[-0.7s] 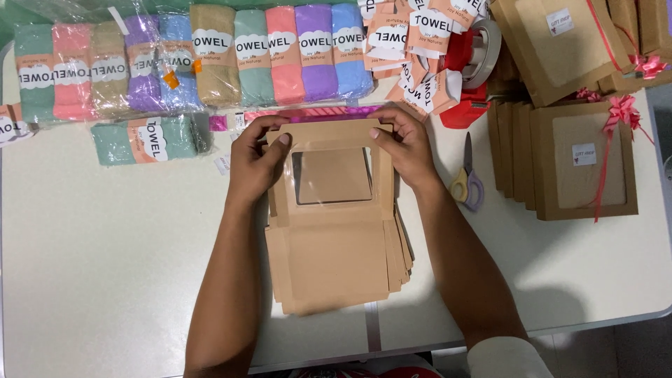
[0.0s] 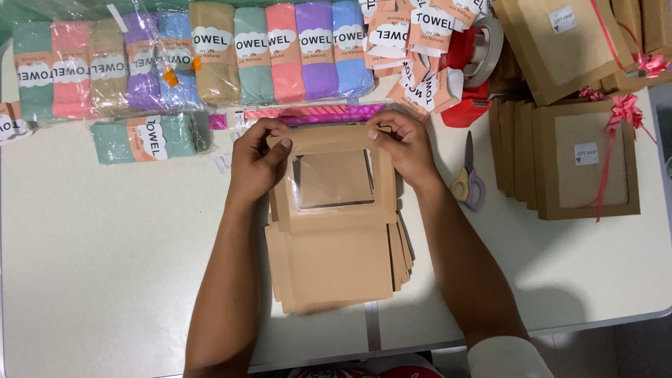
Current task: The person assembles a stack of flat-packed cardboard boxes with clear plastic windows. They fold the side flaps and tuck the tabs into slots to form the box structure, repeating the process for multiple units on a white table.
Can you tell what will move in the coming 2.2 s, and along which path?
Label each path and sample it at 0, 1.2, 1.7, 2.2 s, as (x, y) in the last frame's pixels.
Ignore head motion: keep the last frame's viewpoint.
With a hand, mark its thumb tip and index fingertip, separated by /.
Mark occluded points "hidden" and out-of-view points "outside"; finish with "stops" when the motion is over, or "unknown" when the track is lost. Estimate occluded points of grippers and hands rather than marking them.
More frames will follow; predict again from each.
left hand: (285, 144)/(288, 133) (294, 149)/(298, 140) (297, 150)/(302, 139) (297, 153)/(306, 145)
right hand: (370, 133)/(370, 120) (368, 138)/(367, 127) (363, 138)/(363, 129) (363, 143)/(360, 137)

